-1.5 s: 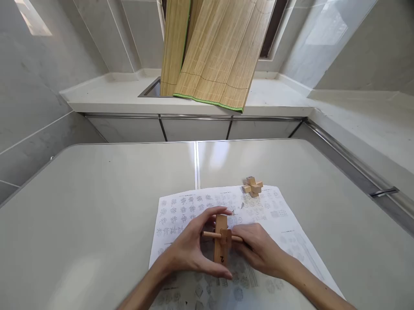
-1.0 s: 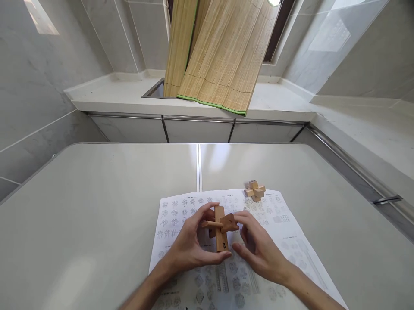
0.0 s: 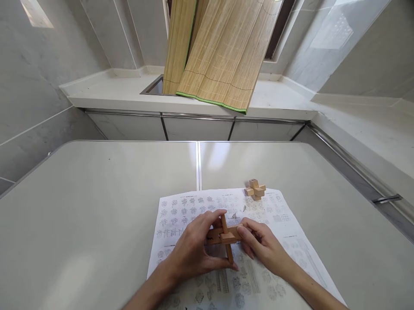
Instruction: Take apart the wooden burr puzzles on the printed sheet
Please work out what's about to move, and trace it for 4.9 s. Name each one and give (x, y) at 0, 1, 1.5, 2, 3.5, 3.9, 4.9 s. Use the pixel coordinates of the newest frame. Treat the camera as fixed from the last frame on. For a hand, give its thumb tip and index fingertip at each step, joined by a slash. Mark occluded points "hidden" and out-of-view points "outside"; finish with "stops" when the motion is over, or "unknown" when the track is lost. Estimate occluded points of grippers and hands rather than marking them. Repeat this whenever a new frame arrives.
wooden slat with C-shaped notch: (226, 237) (233, 242) (231, 255) (191, 203) (180, 212) stops
wooden slat with T-shaped notch: (230, 233) (232, 231) (230, 216) (235, 209) (228, 226) (230, 229) (231, 238)
wooden slat with oval slot: (227, 239) (229, 234) (234, 219) (240, 212) (234, 229) (236, 232) (235, 242)
left hand: (236, 274)/(228, 215) (234, 263)/(234, 241) (233, 260)/(235, 252) (199, 204)/(199, 211) (217, 224)/(219, 224) (218, 225)/(220, 228) (219, 224)/(220, 232)
right hand: (237, 227)/(246, 245) (238, 225)/(243, 242) (245, 216)/(245, 233) (251, 209)/(252, 227) (243, 219)/(245, 235) (250, 225)/(235, 215) (252, 237)/(227, 223)

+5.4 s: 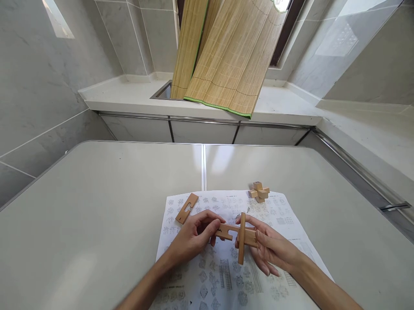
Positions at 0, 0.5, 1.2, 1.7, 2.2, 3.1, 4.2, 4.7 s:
wooden slat with oval slot: (242, 239) (243, 238) (249, 233) (249, 234) (249, 235) (250, 239) (253, 236) (261, 233)
right hand: (253, 229)/(233, 224) (255, 229)/(232, 224) (251, 223)/(241, 223) (252, 229)/(240, 224) (252, 229)/(240, 223) (253, 233)/(239, 231) (251, 228)/(244, 226) (254, 224)/(247, 218)

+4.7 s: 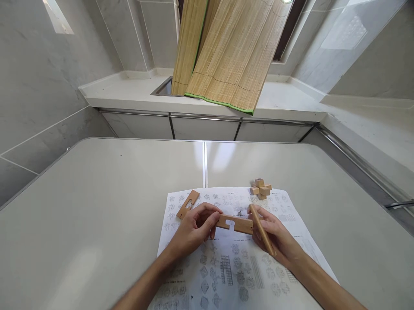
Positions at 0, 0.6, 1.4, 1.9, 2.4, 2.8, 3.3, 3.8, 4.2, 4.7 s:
wooden slat with C-shaped notch: (188, 204) (188, 204) (188, 204) (188, 204) (188, 204) (183, 203) (178, 204) stops
wooden slat with T-shaped notch: (233, 223) (224, 213) (234, 229) (224, 234) (203, 207) (196, 205) (188, 202) (188, 210) stops
wooden slat with oval slot: (262, 230) (247, 223) (250, 227) (234, 223) (214, 202) (204, 195) (199, 194) (198, 203) stops
left hand: (221, 213)/(222, 218) (217, 213)/(218, 213) (230, 239)/(233, 235) (231, 243)/(238, 225) (219, 221)/(228, 218) (214, 215)/(216, 216) (212, 215)/(217, 208) (221, 228)/(227, 226) (222, 228)/(227, 230) (222, 229)/(226, 231)
right hand: (255, 220)/(248, 214) (244, 219)/(247, 206) (248, 214)/(249, 211) (242, 228)/(236, 220) (242, 229)/(235, 222) (242, 227)/(236, 223) (245, 222)/(238, 220) (249, 216)/(248, 198) (251, 212)/(255, 187) (253, 209)/(261, 184)

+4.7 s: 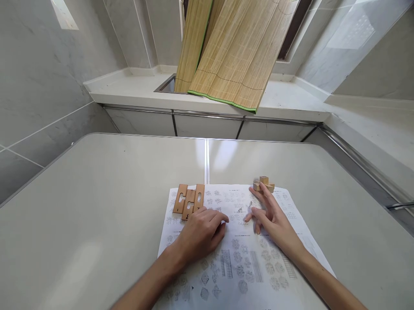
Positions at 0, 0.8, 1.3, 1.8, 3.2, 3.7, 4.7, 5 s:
notched wooden block marked 5: (265, 184) (260, 186) (253, 192) (247, 199) (233, 225) (237, 237) stops
notched wooden block: (267, 187) (263, 186) (252, 192) (245, 200) (231, 225) (234, 237) stops
notched wooden block: (263, 183) (258, 184) (254, 191) (245, 198) (232, 231) (236, 243) stops
left hand: (223, 223)/(227, 226) (222, 224)/(227, 227) (222, 224)/(226, 227) (223, 224)/(227, 226) (238, 246)/(231, 225) (235, 261)/(236, 228) (236, 262)/(236, 225) (238, 266)/(236, 229)
right hand: (253, 205)/(261, 181) (253, 206)/(257, 189) (255, 203)/(257, 200) (252, 205)/(257, 209) (240, 231)/(237, 225) (242, 242)/(236, 243) (240, 237)/(235, 238) (238, 245)/(240, 239)

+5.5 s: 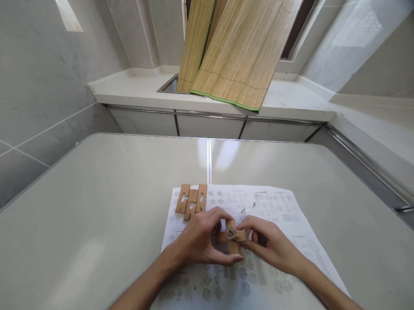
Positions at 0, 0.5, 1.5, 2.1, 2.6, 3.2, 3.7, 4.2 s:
notched wooden block marked 5: (232, 232) (234, 234) (235, 230) (241, 215) (236, 225) (247, 213) (244, 232) (235, 242)
notched wooden block: (235, 236) (227, 237) (226, 240) (231, 226) (228, 214) (227, 221) (224, 229) (227, 241)
notched wooden block: (234, 245) (233, 242) (234, 243) (237, 235) (237, 235) (237, 235) (235, 237) (236, 255)
left hand: (241, 263)/(234, 228) (242, 262)/(234, 227) (240, 256)/(237, 224) (237, 237)/(232, 228) (229, 224)/(222, 227) (230, 229)/(216, 238) (240, 248)/(231, 225) (248, 280)/(247, 233)
right hand: (241, 242)/(238, 235) (241, 238)/(239, 235) (246, 233)/(241, 229) (250, 224)/(246, 217) (245, 233)/(242, 229) (251, 220)/(259, 224) (246, 239)/(241, 229) (247, 252)/(241, 244)

